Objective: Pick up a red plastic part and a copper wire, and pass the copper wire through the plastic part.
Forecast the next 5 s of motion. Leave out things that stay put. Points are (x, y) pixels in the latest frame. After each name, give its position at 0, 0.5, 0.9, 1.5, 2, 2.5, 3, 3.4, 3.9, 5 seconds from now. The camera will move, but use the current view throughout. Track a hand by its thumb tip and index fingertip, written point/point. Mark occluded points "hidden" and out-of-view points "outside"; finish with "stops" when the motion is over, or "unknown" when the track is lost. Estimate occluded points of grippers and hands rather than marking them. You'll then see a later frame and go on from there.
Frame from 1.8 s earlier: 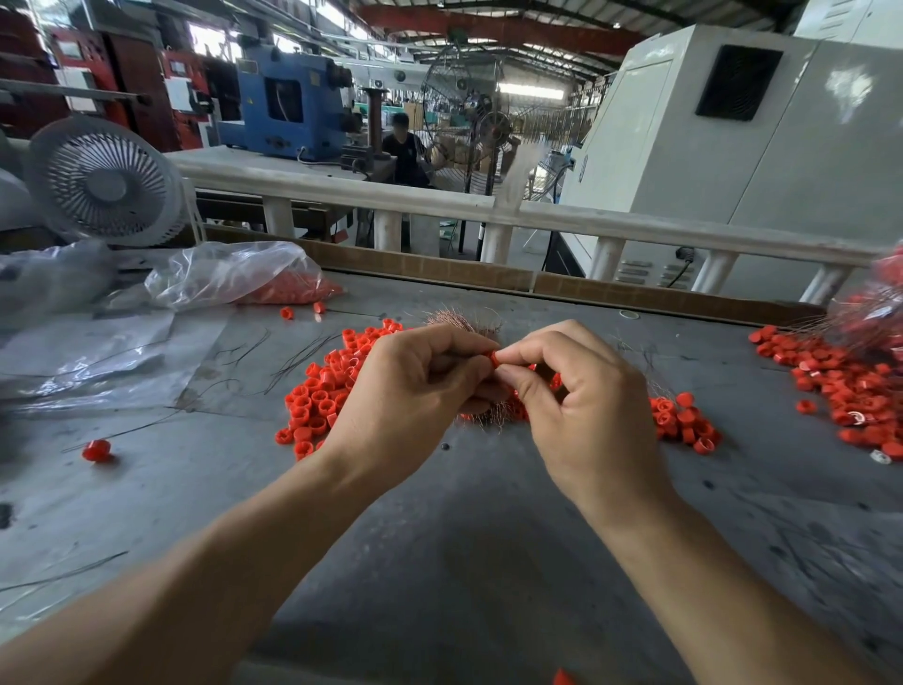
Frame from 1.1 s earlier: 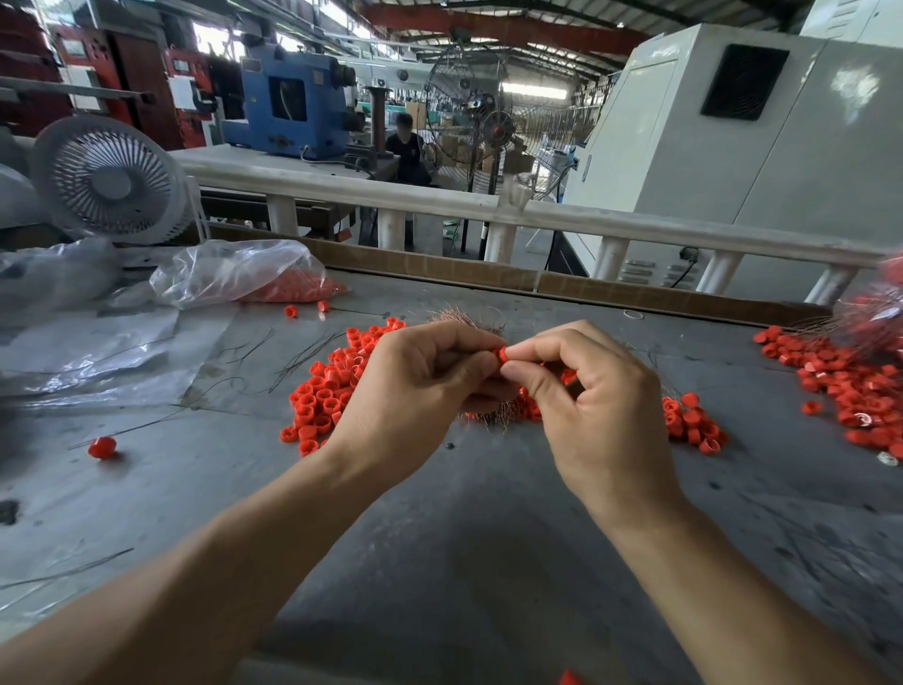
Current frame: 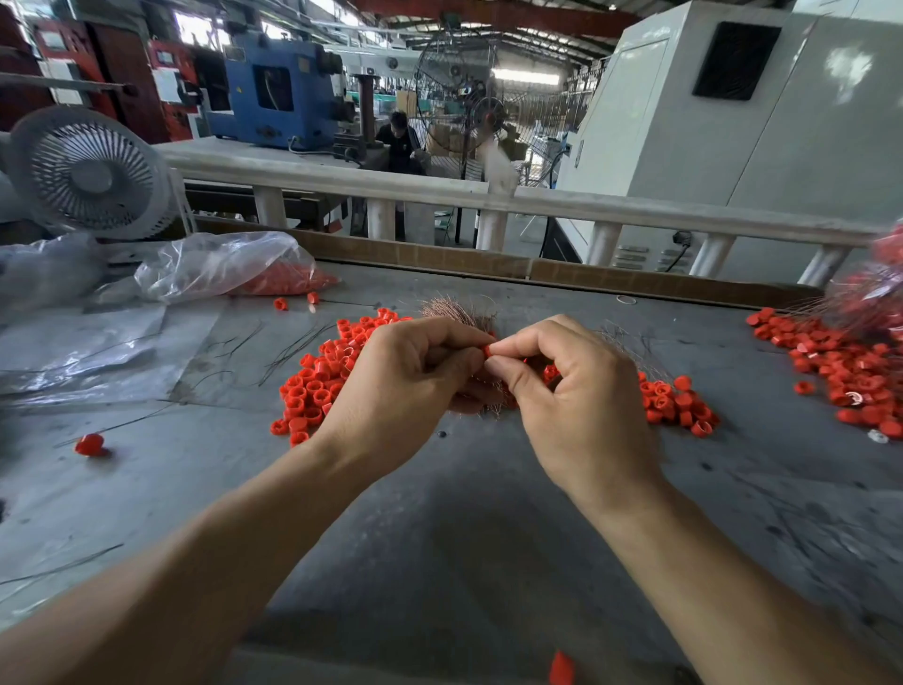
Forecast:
left hand: (471, 362)/(495, 352) (470, 365)/(495, 357) (469, 362)/(493, 355) (474, 357)/(493, 362) (475, 358)/(491, 357) (478, 352)/(495, 343) (480, 352)/(498, 340) (480, 352)/(497, 341) (476, 353)/(497, 353) (482, 346)/(492, 349)
right hand: (493, 360)/(495, 357) (493, 363)/(493, 358) (493, 362)/(492, 357) (490, 369)/(494, 350) (495, 357)/(492, 351) (504, 347)/(502, 338) (508, 350)/(502, 346) (506, 352)/(500, 346) (502, 349)/(498, 340) (499, 349)/(486, 321)

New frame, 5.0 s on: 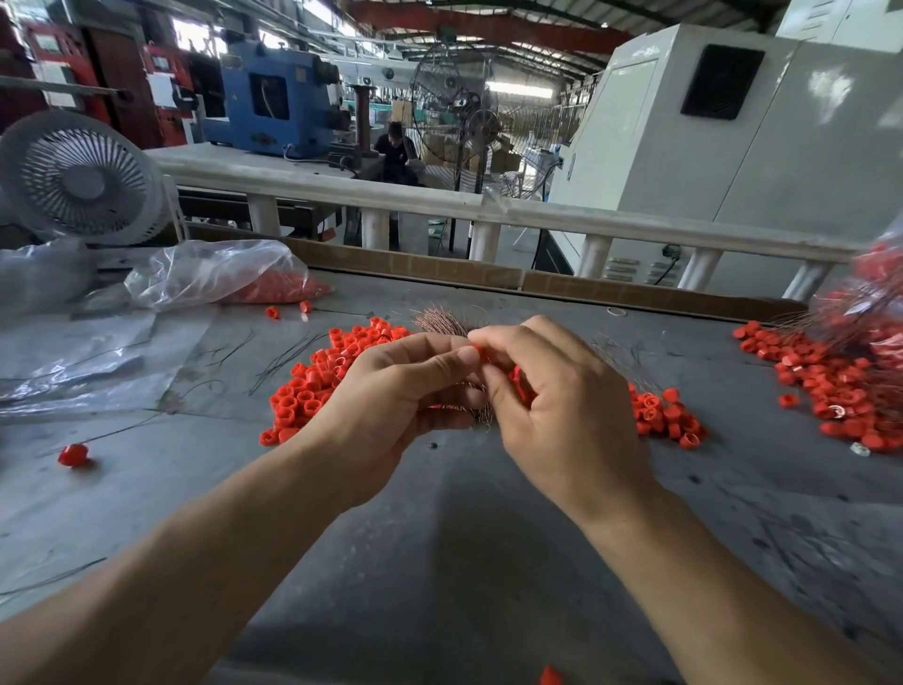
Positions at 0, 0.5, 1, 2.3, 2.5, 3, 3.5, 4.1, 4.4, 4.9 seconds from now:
red plastic cap: (480, 353) (478, 366) (469, 386) (647, 384) hidden hidden hidden hidden hidden hidden
thin copper wire: (477, 395) (460, 383) (441, 380) (620, 360) (625, 356) hidden hidden hidden hidden hidden
thin copper wire: hidden hidden hidden hidden hidden hidden hidden (457, 364) (452, 355) (466, 338)
left hand: (471, 359)/(481, 361) (457, 336)/(476, 358) (414, 333)/(436, 357) (361, 300)/(387, 320) (375, 309)/(397, 330) (411, 336)/(424, 363) (425, 347)/(438, 374) (442, 363)/(449, 367) (452, 368)/(468, 363) (440, 326)/(448, 322)
right hand: (488, 362)/(476, 334) (477, 374)/(471, 352) (474, 396)/(459, 379) (646, 387)/(641, 376) (652, 386)/(653, 370) (479, 396)/(494, 378) (479, 385)/(491, 381) (475, 366)/(474, 368) (469, 349)/(470, 342) (482, 349)/(471, 331)

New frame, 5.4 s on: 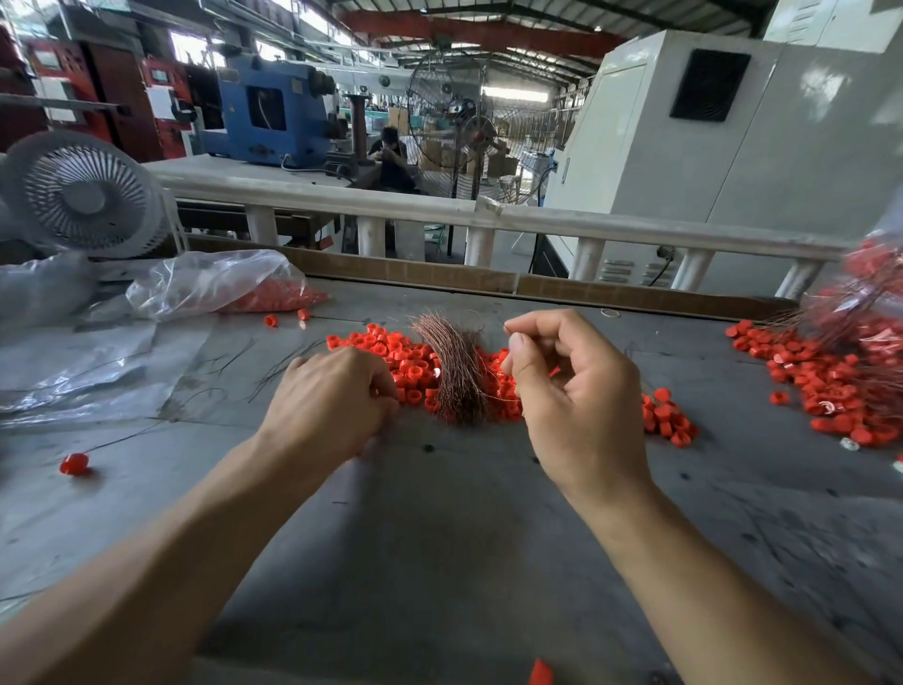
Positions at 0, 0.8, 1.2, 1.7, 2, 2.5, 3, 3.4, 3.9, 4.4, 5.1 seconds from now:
thin copper wire: (502, 395) (487, 391) (490, 391) (483, 383) (482, 381) (476, 371) stops
red plastic cap: hidden hidden hidden hidden (444, 362) (446, 344) (455, 347) (454, 344) (458, 345) (459, 347) (463, 351)
left hand: (396, 399)/(396, 396) (397, 400)/(401, 400) (382, 378)/(388, 381) (399, 399)/(390, 401) (444, 371)/(450, 353) (435, 362)/(448, 334) (441, 364)/(458, 338) (442, 358)/(460, 337) (444, 352)/(472, 345) (442, 347)/(468, 349) (448, 345)/(470, 349)
right hand: (520, 338)/(508, 333) (499, 354)/(487, 350) (503, 356)/(490, 351) (494, 360)/(480, 354) (491, 359)/(480, 357) (487, 362)/(476, 358) (482, 360)/(471, 360) (485, 357)/(476, 358) (482, 355)/(473, 360) (475, 360)/(471, 363) (477, 364)/(470, 370)

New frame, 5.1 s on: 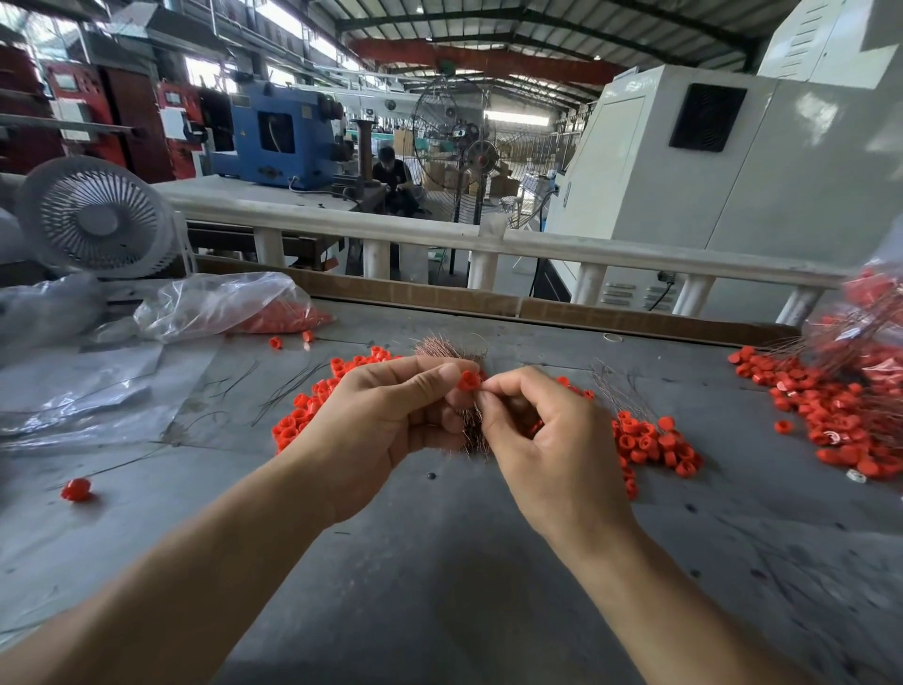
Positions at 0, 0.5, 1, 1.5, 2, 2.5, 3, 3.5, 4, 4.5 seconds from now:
thin copper wire: (477, 397) (475, 395) (479, 399) (481, 399) (477, 386) (478, 400) (481, 413) (480, 415) stops
left hand: (453, 374)/(475, 377) (446, 387)/(470, 377) (447, 389)/(473, 379) (452, 378)/(476, 374) (444, 369)/(466, 362) (450, 377)/(468, 371) (457, 389)/(474, 385) stops
right hand: (482, 393)/(475, 399) (484, 393)/(474, 400) (492, 393)/(469, 390) (486, 414)/(468, 367) (514, 401)/(498, 365) (552, 437)/(561, 432) (571, 431)/(571, 435) (570, 426)/(569, 431) (575, 423)/(574, 434) (523, 394)/(521, 393)

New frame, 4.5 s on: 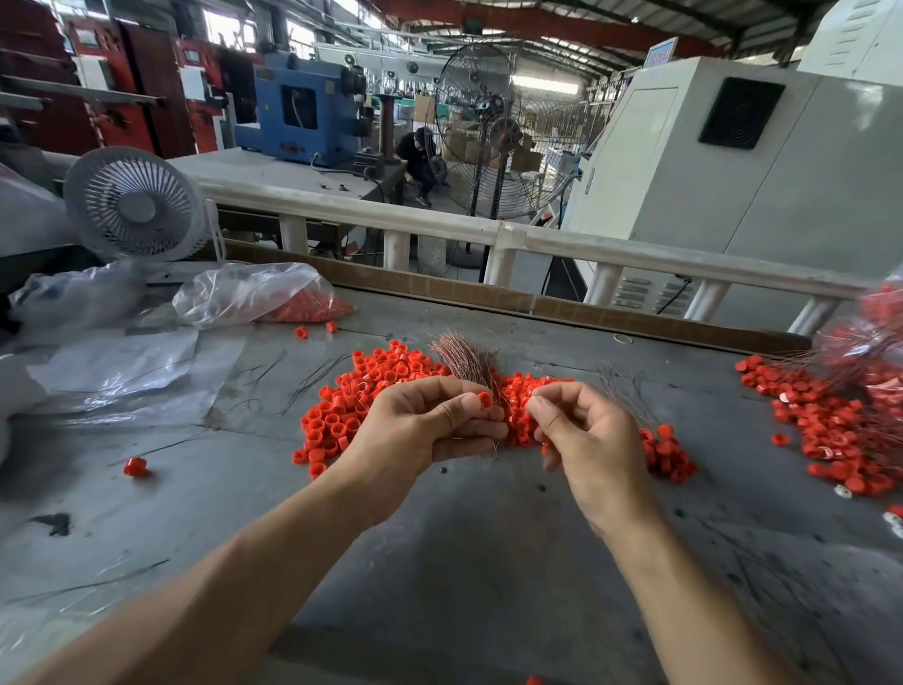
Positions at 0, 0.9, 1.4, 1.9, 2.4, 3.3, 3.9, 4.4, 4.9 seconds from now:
thin copper wire: (494, 425) (493, 423) (493, 426) (493, 425) (492, 429) (484, 430) (483, 432) (475, 418) (455, 416)
red plastic cap: (484, 400) (480, 395) (480, 397) (484, 396) (488, 399) (488, 401) (493, 408) (489, 397) (464, 426)
small red plastic insert: (533, 403) (506, 405) (504, 414) (503, 399) (492, 399) hidden hidden hidden hidden
left hand: (476, 400)/(489, 398) (472, 394)/(483, 392) (471, 398)/(482, 396) (475, 398)/(481, 393) (479, 403)/(488, 401) (476, 394)/(482, 410) (478, 402)/(494, 418) (468, 382)/(485, 422) (461, 367)/(478, 382)
right hand: (535, 400)/(532, 399) (505, 412)/(504, 399) (500, 424)/(505, 414) (504, 406)/(503, 400) (496, 411)/(495, 409) (488, 405)/(496, 402) (497, 411)/(497, 409) (490, 399)/(492, 387) (455, 430)/(464, 416)

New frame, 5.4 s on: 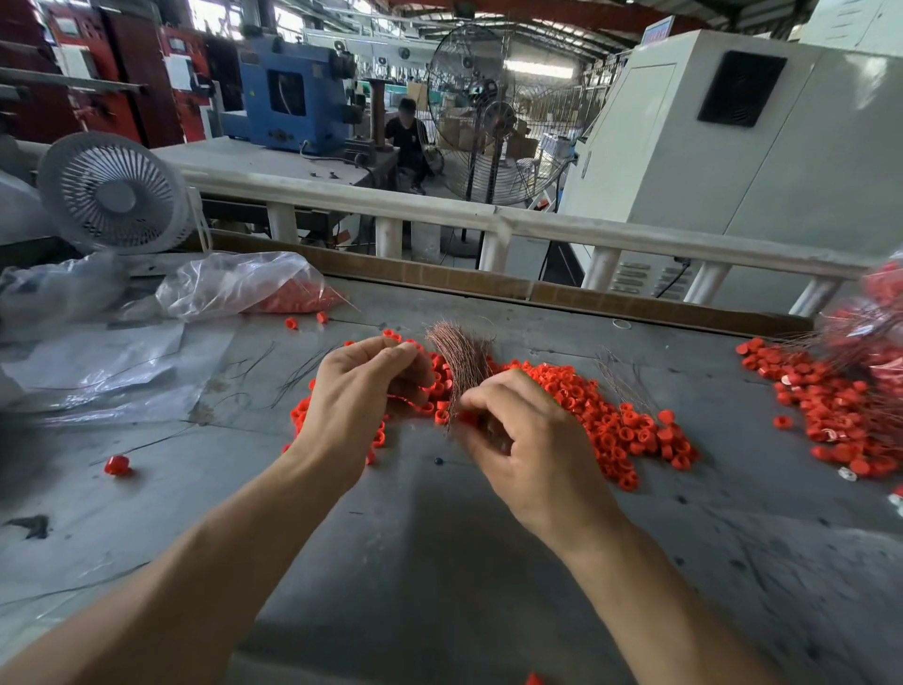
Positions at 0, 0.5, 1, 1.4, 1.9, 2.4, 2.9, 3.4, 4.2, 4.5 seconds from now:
thin copper wire: (420, 405) (587, 335) (604, 365) hidden hidden hidden hidden hidden hidden hidden
red plastic cap: hidden hidden hidden hidden hidden hidden (411, 391) (458, 383) (464, 377) (472, 385)
thin copper wire: hidden hidden hidden hidden hidden (487, 403) (495, 386) (495, 381) (483, 390) (482, 397)
left hand: (410, 349)/(430, 369) (427, 361)/(436, 382) (420, 382)/(424, 393) (411, 393)/(415, 398) (411, 408)/(414, 399) (422, 400)/(417, 391) (426, 389)/(426, 382) (457, 398)/(463, 381) (467, 394)/(474, 369) (479, 403)/(488, 376)
right hand: (456, 422)/(462, 407) (618, 383)/(626, 385) (609, 389)/(611, 392) (488, 426)/(501, 416) (491, 419)/(499, 421) (495, 405)/(496, 412) (518, 376)/(523, 380) (513, 379)/(497, 367) (500, 384)/(489, 376) (493, 389)/(485, 380)

